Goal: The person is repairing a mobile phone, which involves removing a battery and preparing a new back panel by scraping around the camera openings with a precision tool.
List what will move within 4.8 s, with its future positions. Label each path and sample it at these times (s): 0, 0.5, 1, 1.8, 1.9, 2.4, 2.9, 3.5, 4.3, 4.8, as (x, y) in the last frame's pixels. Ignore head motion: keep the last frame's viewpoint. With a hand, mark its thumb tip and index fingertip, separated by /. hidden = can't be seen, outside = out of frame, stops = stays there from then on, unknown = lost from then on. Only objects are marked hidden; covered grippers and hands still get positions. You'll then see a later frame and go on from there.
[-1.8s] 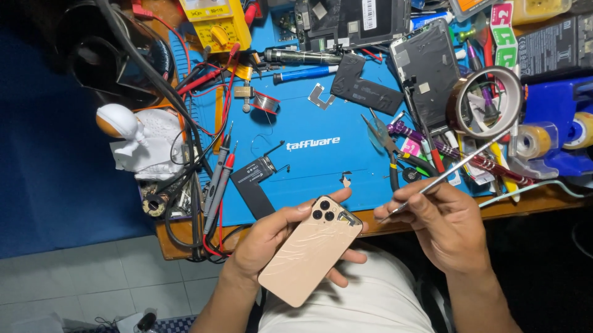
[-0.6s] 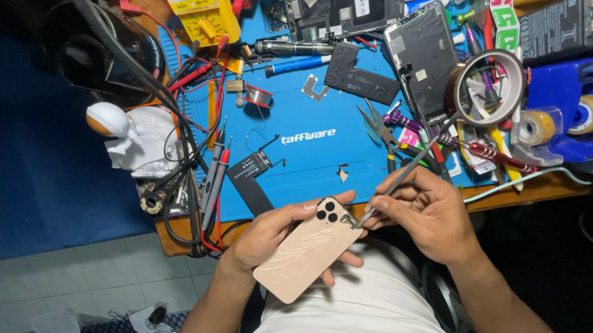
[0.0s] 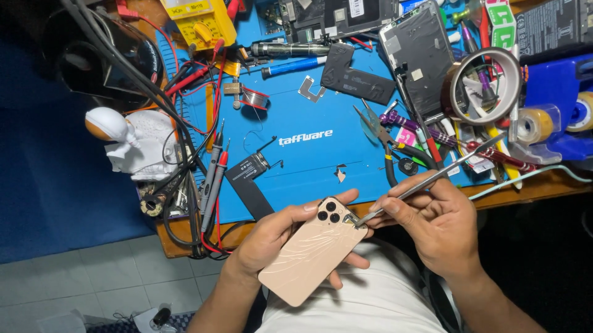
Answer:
gold phone with cracked back: (312, 252) (311, 254) (315, 254) (314, 252) (314, 249) (312, 235) (321, 231) (328, 229) (332, 235) (337, 240)
thin metal pry tool: (431, 179) (426, 180) (409, 172) (402, 169) (410, 169) (432, 164) (422, 151) (433, 152) (439, 161) (449, 160)
left hand: (315, 208)/(358, 196) (316, 210)/(355, 198) (320, 212)/(359, 200) (333, 228)/(354, 207) (331, 225)/(351, 200) (320, 215)/(330, 177) (339, 216)/(341, 182) (349, 214)/(348, 188) (357, 238)/(359, 203) (365, 234)/(372, 209)
right hand: (386, 206)/(393, 195) (381, 209)/(385, 197) (377, 202)/(380, 191) (375, 196)/(375, 186) (380, 193)/(380, 184) (388, 183)/(383, 175) (384, 166)/(384, 162) (386, 172)/(387, 165) (387, 192)/(387, 185) (393, 192)/(394, 183)

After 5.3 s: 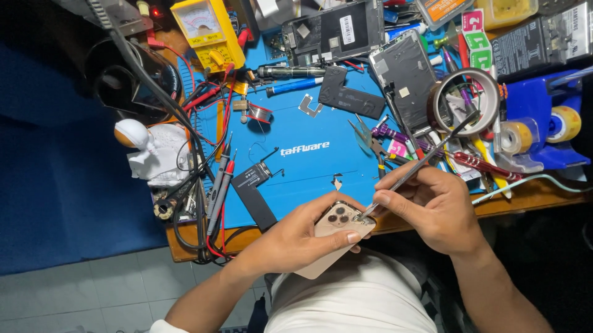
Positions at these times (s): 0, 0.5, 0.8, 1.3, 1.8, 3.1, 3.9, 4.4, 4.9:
gold phone with cracked back: (332, 240) (332, 251) (334, 253) (335, 251) (329, 250) (317, 236) (314, 247) (316, 247) (322, 253)
thin metal pry tool: (419, 166) (445, 188) (454, 209) (435, 189) (426, 191) (365, 227) (375, 211) (411, 217) (421, 191)
left hand: (358, 232)/(365, 213) (356, 233)/(357, 219) (356, 236)/(358, 218) (358, 233)/(360, 218) (350, 231)/(352, 218) (297, 189)/(339, 200) (294, 184)/(341, 194) (299, 190)/(343, 191) (313, 205)/(348, 198)
right hand: (379, 197)/(380, 191) (390, 207)/(394, 202) (387, 217)/(394, 215) (390, 206)/(389, 205) (379, 210)/(381, 207) (336, 215)/(342, 207) (350, 188)/(354, 182) (386, 194)/(383, 174) (400, 193)/(389, 182)

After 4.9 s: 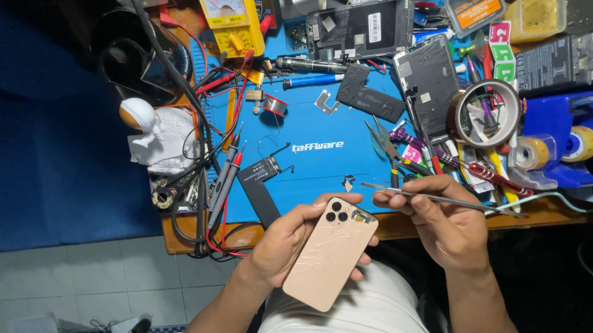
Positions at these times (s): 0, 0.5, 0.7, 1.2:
gold phone with cracked back: (330, 254) (324, 268) (323, 272) (324, 183)
thin metal pry tool: (439, 199) (391, 240) (391, 232) (422, 197)
left hand: (324, 205)/(360, 200) (335, 217)/(353, 193) (328, 217)/(364, 194) (258, 214)/(340, 162)
right hand: (417, 198)/(406, 187) (366, 285)/(363, 225) (366, 278)/(362, 219) (349, 233)/(416, 174)

